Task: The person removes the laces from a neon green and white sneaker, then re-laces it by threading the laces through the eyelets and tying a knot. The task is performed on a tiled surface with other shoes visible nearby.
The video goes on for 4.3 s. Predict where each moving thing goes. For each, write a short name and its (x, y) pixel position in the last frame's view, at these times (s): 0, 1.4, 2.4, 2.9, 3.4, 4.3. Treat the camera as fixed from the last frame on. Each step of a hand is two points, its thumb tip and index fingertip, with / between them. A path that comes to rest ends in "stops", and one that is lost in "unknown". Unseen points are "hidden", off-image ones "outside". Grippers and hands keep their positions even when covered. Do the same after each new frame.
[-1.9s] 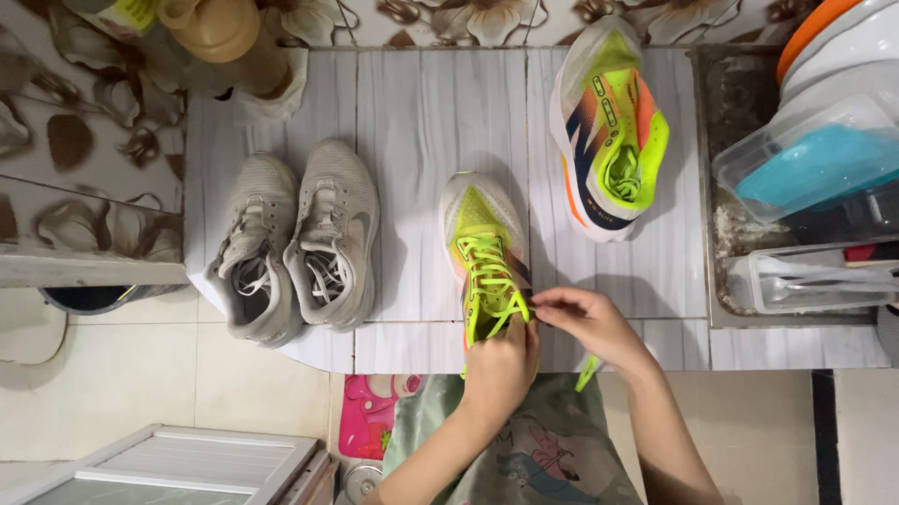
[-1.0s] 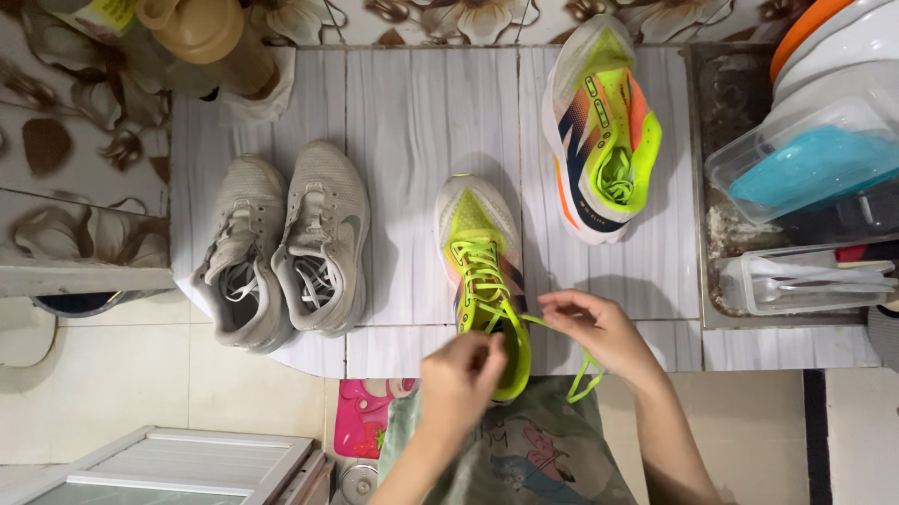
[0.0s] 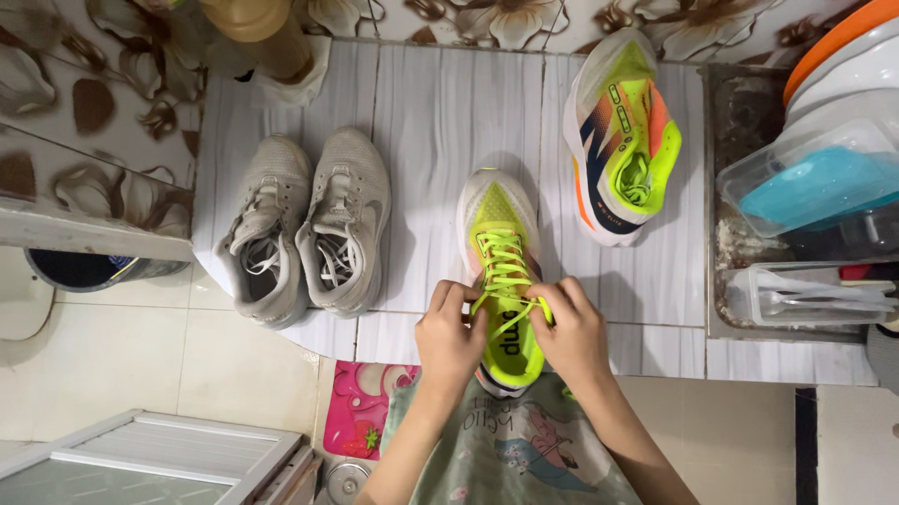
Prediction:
neon green and white sneaker: (501, 278) (492, 283) (487, 282) (479, 275) (485, 280) (500, 271)
neon green shoelace: (506, 283) (499, 301) (494, 284) (492, 285) (494, 296) (505, 269)
left hand: (481, 307)/(474, 297) (450, 365)/(450, 366) (456, 342)/(450, 334) (481, 319)/(482, 286) (383, 381)/(400, 393) (490, 291)/(481, 286)
right hand: (536, 305)/(534, 291) (497, 351)/(490, 341) (520, 305)/(526, 293) (523, 294)/(520, 281) (560, 276)/(559, 252) (555, 311)/(550, 298)

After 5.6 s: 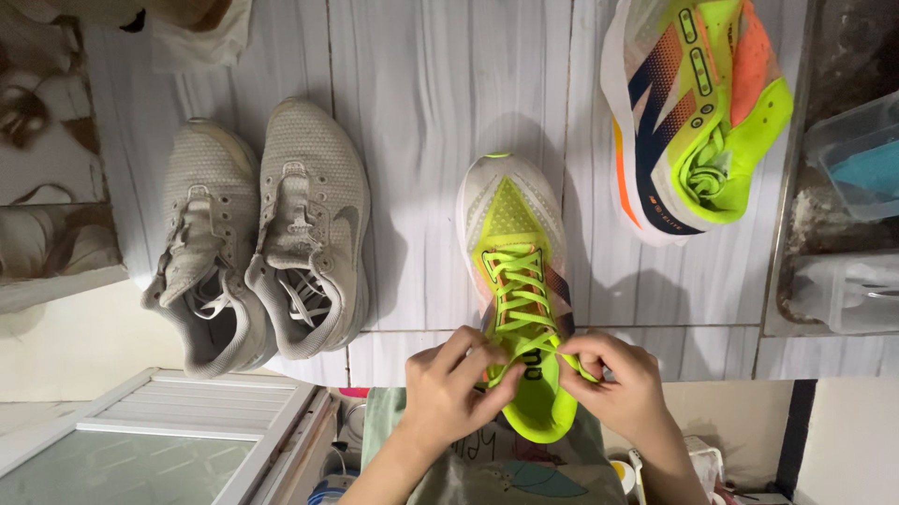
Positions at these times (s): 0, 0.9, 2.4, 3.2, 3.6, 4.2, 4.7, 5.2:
neon green and white sneaker: (520, 292) (509, 304) (486, 409) (483, 384) (487, 361) (491, 352) (494, 353) (499, 365)
neon green shoelace: (523, 311) (514, 322) (486, 399) (485, 339) (494, 321) (497, 317) (498, 315) (503, 322)
left hand: (516, 368)/(497, 360) (471, 381)/(469, 367) (371, 468)/(400, 480) (453, 348)/(469, 330) (472, 366)/(473, 346) (485, 364)/(492, 351) (482, 354)/(483, 340) (476, 369)/(485, 362)
right hand: (565, 363)/(572, 350) (556, 387)/(563, 367) (399, 479)/(394, 456) (501, 416)/(508, 402) (506, 377)/(501, 355) (507, 366)/(503, 347) stops

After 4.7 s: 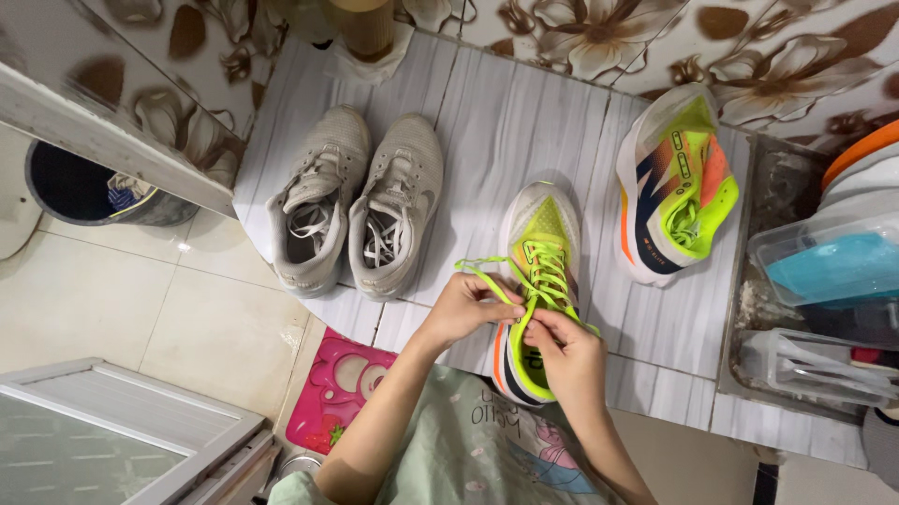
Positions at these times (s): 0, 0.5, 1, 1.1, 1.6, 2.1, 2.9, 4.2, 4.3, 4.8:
neon green and white sneaker: (538, 288) (545, 288) (543, 292) (544, 293) (547, 300) (545, 303) (560, 303) (578, 276) (575, 272) (568, 262)
neon green shoelace: (535, 281) (541, 281) (540, 290) (539, 292) (533, 307) (533, 295) (551, 307) (561, 283) (558, 281) (553, 284)
left hand: (516, 311)/(518, 302) (512, 314)/(523, 307) (526, 329)/(504, 321) (525, 328)/(505, 322) (520, 327)/(510, 320) (523, 324)/(508, 317) (520, 320)/(509, 319) (543, 318)/(538, 297) (541, 314)/(536, 298) (529, 322)/(525, 305)
right hand: (534, 324)/(533, 313) (533, 322)/(535, 311) (544, 342)/(550, 337) (547, 353)/(556, 349) (608, 423)/(608, 413) (535, 339)/(540, 333) (601, 397)/(611, 372) (586, 328)/(586, 304) (569, 322)/(571, 298) (581, 338)/(594, 324)

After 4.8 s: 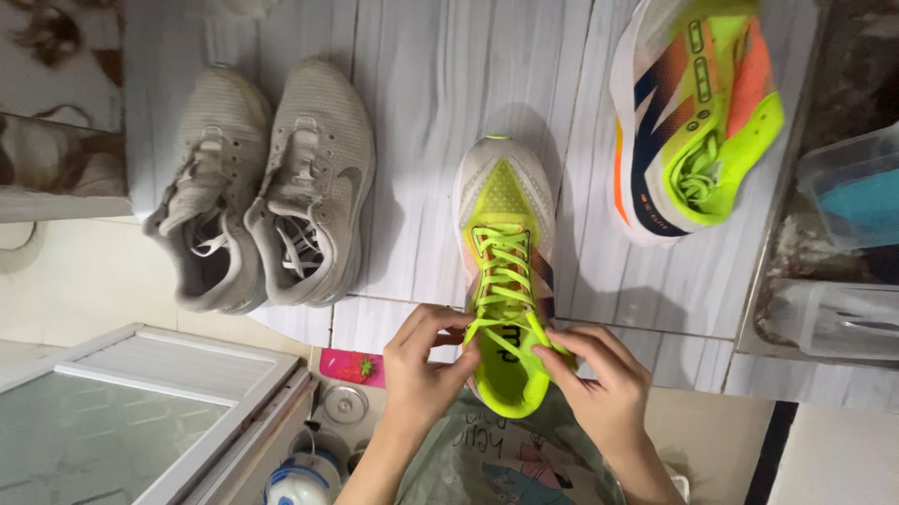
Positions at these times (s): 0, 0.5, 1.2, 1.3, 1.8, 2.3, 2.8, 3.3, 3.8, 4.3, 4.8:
neon green and white sneaker: (506, 275) (505, 268) (508, 262) (507, 266) (511, 271) (504, 264) (511, 266) (511, 260) (515, 261) (512, 254) (509, 254)
left hand: (475, 337)/(467, 319) (471, 341)/(469, 325) (517, 368)/(512, 344) (527, 373)/(526, 347) (532, 335)/(543, 358) (526, 328)/(540, 345) (537, 343)/(544, 355) (544, 332)/(550, 331) (488, 341)/(484, 318) (486, 336)/(494, 307) (471, 333)/(474, 316)
right hand: (542, 349)/(557, 332) (560, 346)/(558, 325) (563, 350)/(568, 337) (563, 354)/(564, 346) (568, 353)/(564, 346) (569, 351)/(564, 338) (559, 348)/(568, 339) (563, 346)/(567, 339) (550, 339)/(559, 307) (528, 334)/(528, 310) (502, 336)/(498, 312)

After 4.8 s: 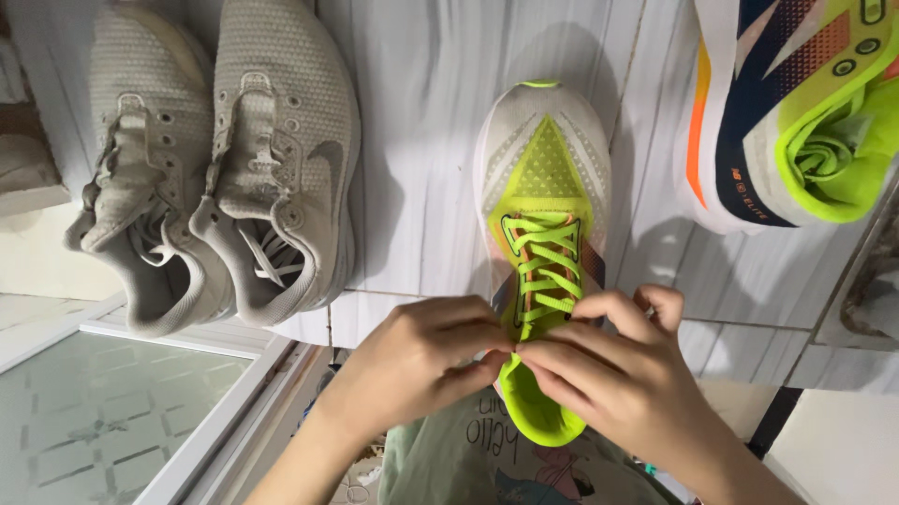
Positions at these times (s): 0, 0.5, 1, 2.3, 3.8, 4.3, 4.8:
left hand: (494, 366)/(498, 345) (497, 358)/(493, 340) (509, 354)/(505, 334) (489, 338)/(478, 331) (505, 367)/(481, 351) (503, 349)/(486, 321) (495, 344)/(492, 324)
right hand: (533, 366)/(529, 343) (539, 370)/(545, 361) (523, 351)/(529, 334) (511, 351)/(517, 332) (544, 373)/(557, 360) (522, 355)/(532, 344) (534, 375)/(549, 364)

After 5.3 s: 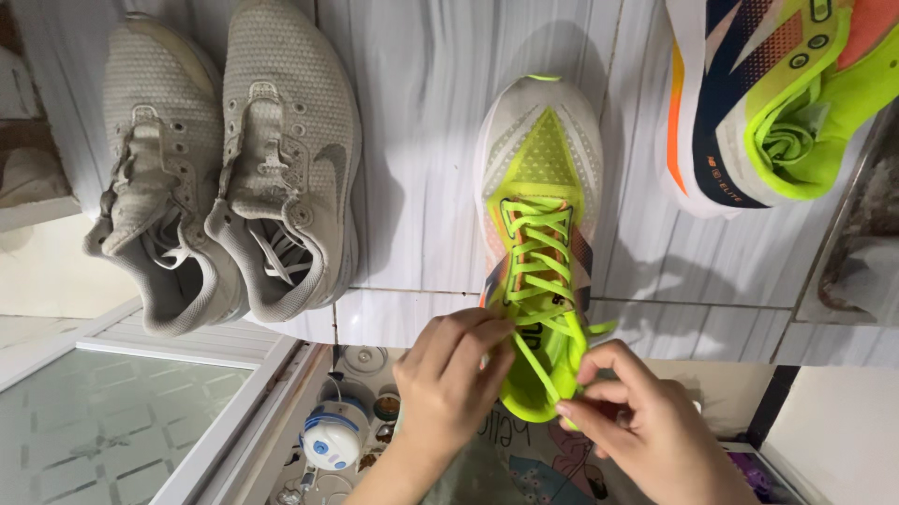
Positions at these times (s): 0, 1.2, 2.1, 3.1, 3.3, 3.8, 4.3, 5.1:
neon green and white sneaker: (538, 247) (526, 295) (550, 309) (555, 283) (552, 275) (557, 277) (567, 290) (548, 279)
neon green shoelace: (539, 281) (529, 306) (581, 453) (555, 308) (569, 325) (571, 331) (574, 332) (553, 307)
left hand: (504, 336)/(502, 321) (481, 345)/(469, 340) (570, 411)/(556, 390) (573, 360)/(561, 345) (565, 356)/(556, 348) (570, 360)/(563, 347) (573, 360)/(566, 346) (559, 351)/(563, 339)
right hand: (563, 406)/(584, 379) outside outside (683, 319)/(668, 313) (643, 347)/(645, 330) (612, 368)/(622, 371) (605, 366)/(618, 373) (599, 349)/(613, 341)

